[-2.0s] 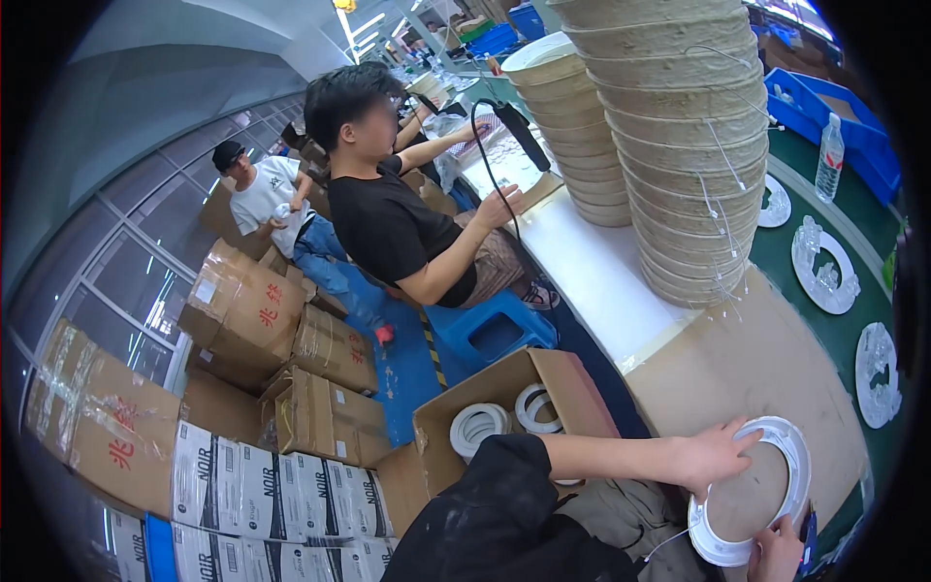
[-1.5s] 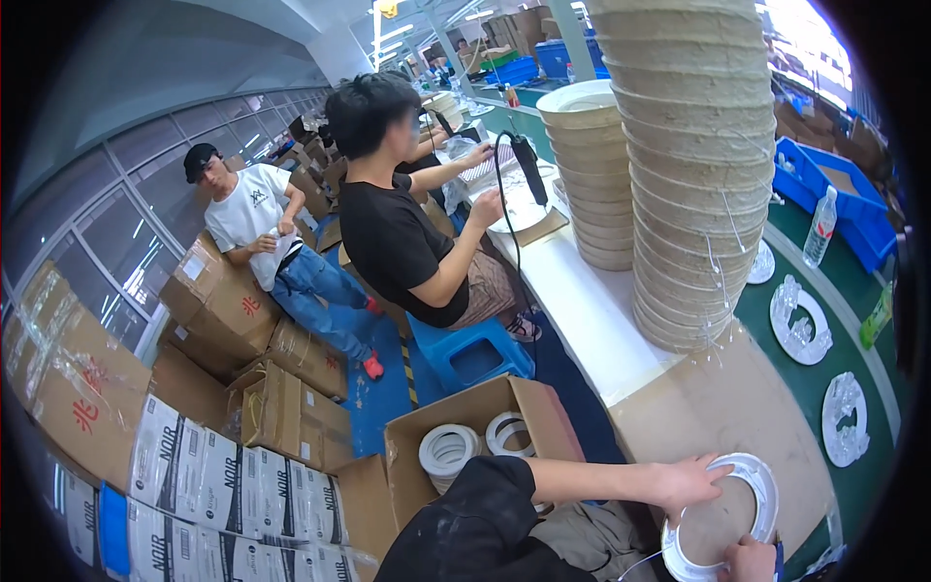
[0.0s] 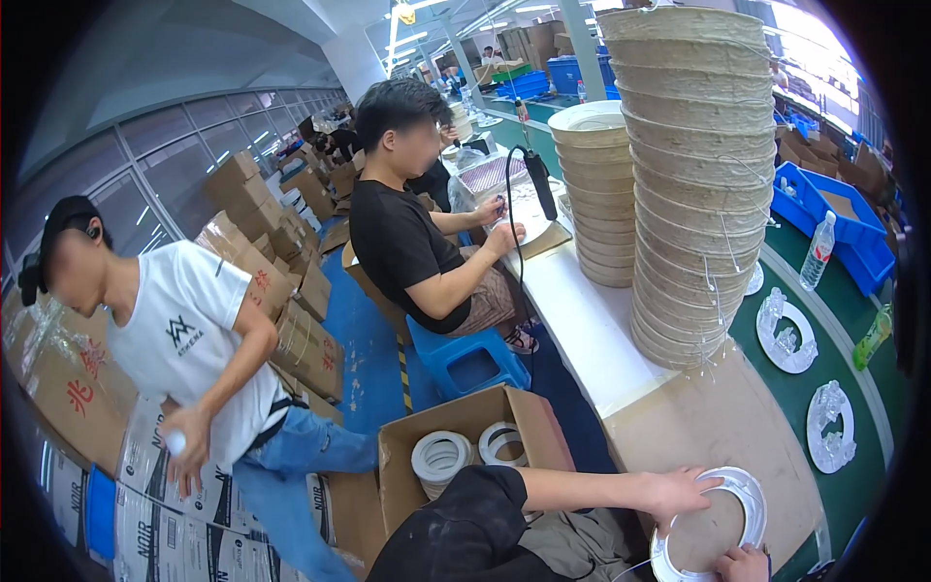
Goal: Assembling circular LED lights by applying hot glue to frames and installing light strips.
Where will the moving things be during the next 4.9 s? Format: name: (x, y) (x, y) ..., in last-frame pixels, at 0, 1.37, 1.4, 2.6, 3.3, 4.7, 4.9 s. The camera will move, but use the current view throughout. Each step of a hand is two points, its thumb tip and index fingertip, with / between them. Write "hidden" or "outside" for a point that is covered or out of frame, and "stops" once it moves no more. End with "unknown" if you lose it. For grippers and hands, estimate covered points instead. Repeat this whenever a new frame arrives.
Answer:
right hand: (725, 574)/(722, 570) outside/(712, 571) outside/(713, 571) (711, 581)/(727, 557) (699, 579)/(737, 539) outside outside/(713, 571)

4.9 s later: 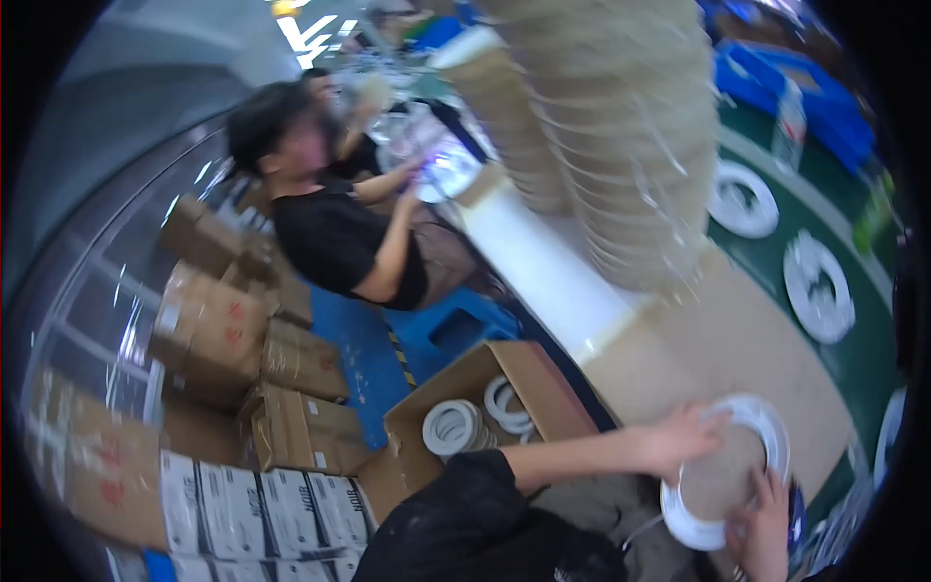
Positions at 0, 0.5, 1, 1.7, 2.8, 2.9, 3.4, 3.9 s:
white circular LED light frame: (724, 471) (731, 443) (731, 449) (724, 457) (727, 474) (726, 468) stops
left hand: (666, 484)/(714, 443) (673, 463)/(717, 422) (677, 455)/(726, 413) (690, 443)/(719, 418) (763, 429)/(771, 430) (763, 429)/(772, 428) (761, 435)/(768, 434) (744, 452)/(762, 445)
right hand: (739, 530)/(740, 504) (751, 484)/(750, 470) (754, 499)/(759, 480) (703, 549)/(721, 535) (692, 537)/(716, 523) stops

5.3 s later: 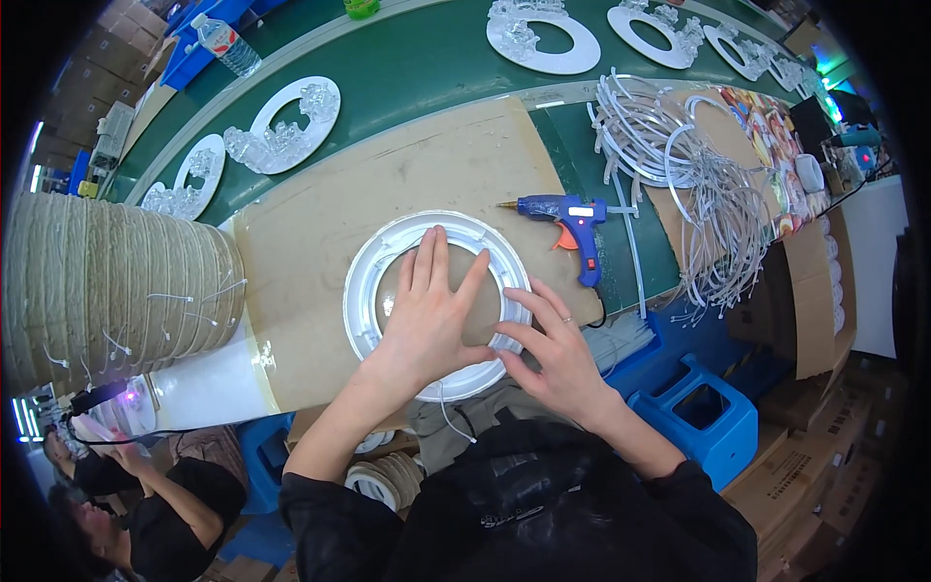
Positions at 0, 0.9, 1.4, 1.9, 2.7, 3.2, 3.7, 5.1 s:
white circular LED light frame: (438, 306) (438, 305) (439, 304) (430, 306) (434, 306) (426, 303) (450, 295) (452, 293)
blue hot glue gun: (570, 217) (570, 217) (570, 217) (570, 215) (603, 217) (575, 210) (594, 211) (606, 209)

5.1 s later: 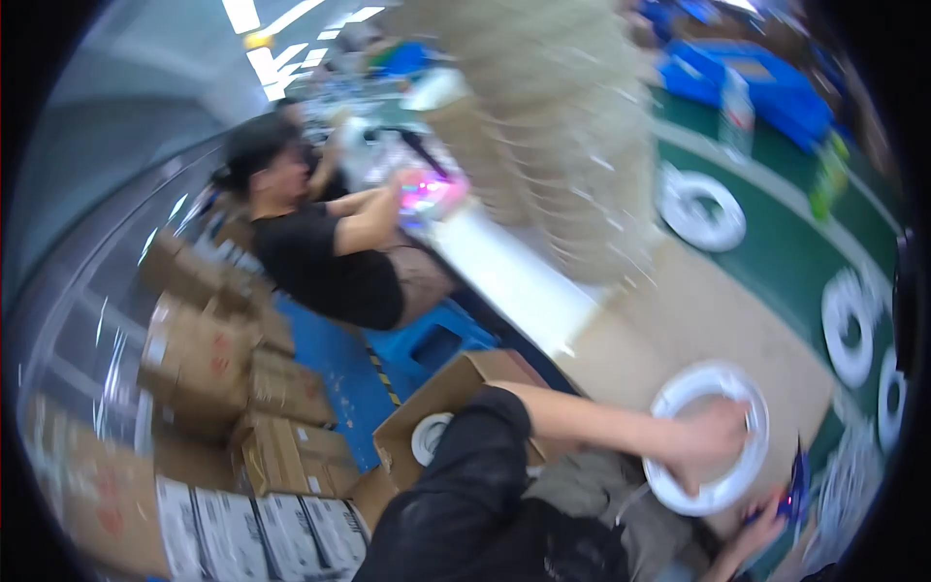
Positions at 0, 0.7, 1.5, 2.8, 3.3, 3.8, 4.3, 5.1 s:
right hand: (780, 489)/(769, 496) (765, 499)/(765, 496) stops

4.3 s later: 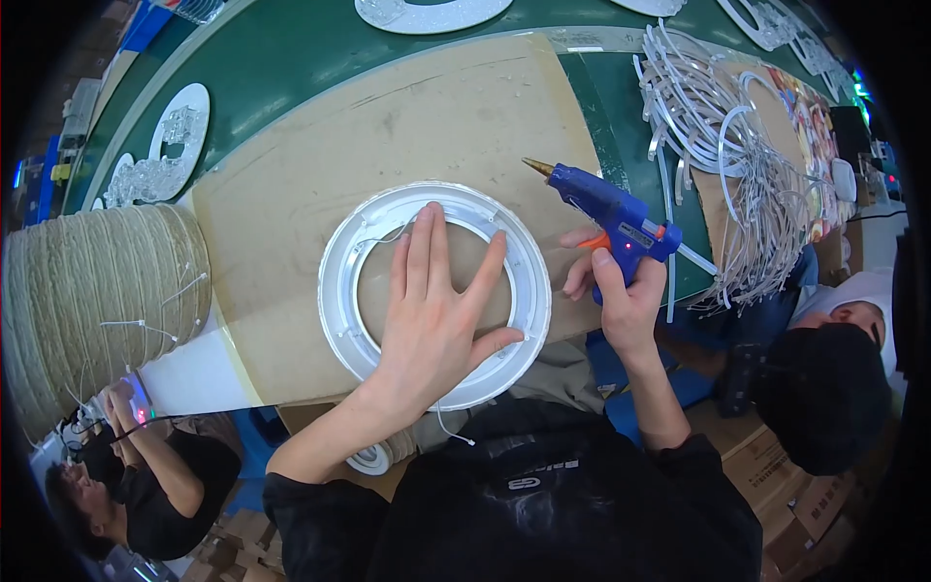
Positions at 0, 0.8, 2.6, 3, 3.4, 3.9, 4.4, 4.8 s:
blue hot glue gun: (615, 218) (616, 217) (636, 256) (550, 243) (578, 222) (609, 239) stops
left hand: (511, 337)/(502, 242) (506, 338)/(508, 246) (323, 200)/(323, 186) (288, 182)/(308, 211) (348, 237)/(344, 228) (466, 297)/(449, 282) (460, 296)/(441, 286) (441, 285)/(431, 278)
right hand: (601, 247)/(586, 218) (599, 248)/(586, 217) (615, 284)/(597, 248) (546, 284)/(543, 228) (578, 258)/(565, 230) (608, 278)/(591, 239) (615, 272)/(592, 235) (608, 275)/(593, 234)

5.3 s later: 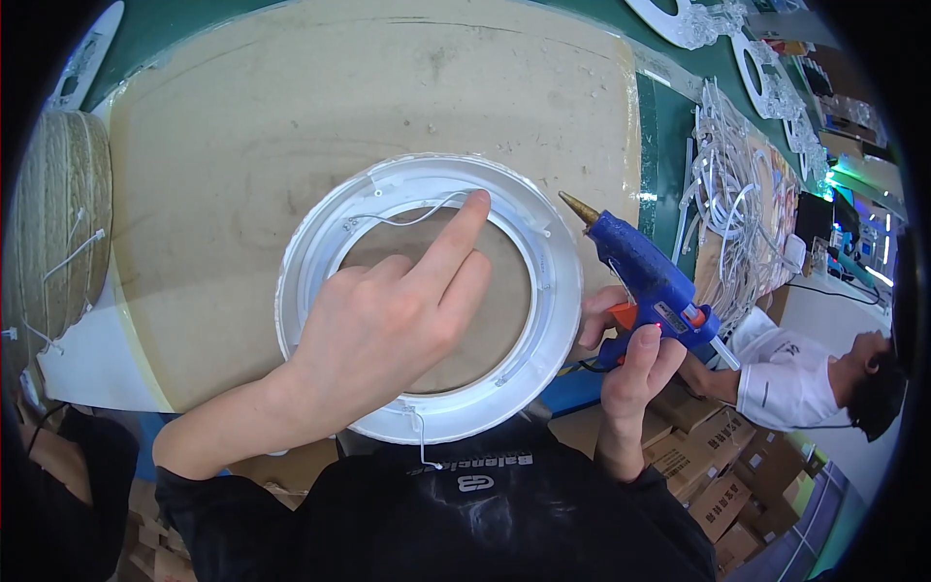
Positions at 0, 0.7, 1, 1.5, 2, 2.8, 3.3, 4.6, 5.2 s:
blue hot glue gun: (653, 282) (653, 283) (651, 283) (647, 284) (639, 284) (607, 263) stops
left hand: (429, 291)/(432, 280) (459, 290)/(452, 274) (444, 288)/(451, 272) (445, 272)/(444, 259) (409, 219)/(421, 218) (341, 102)/(346, 107) stops

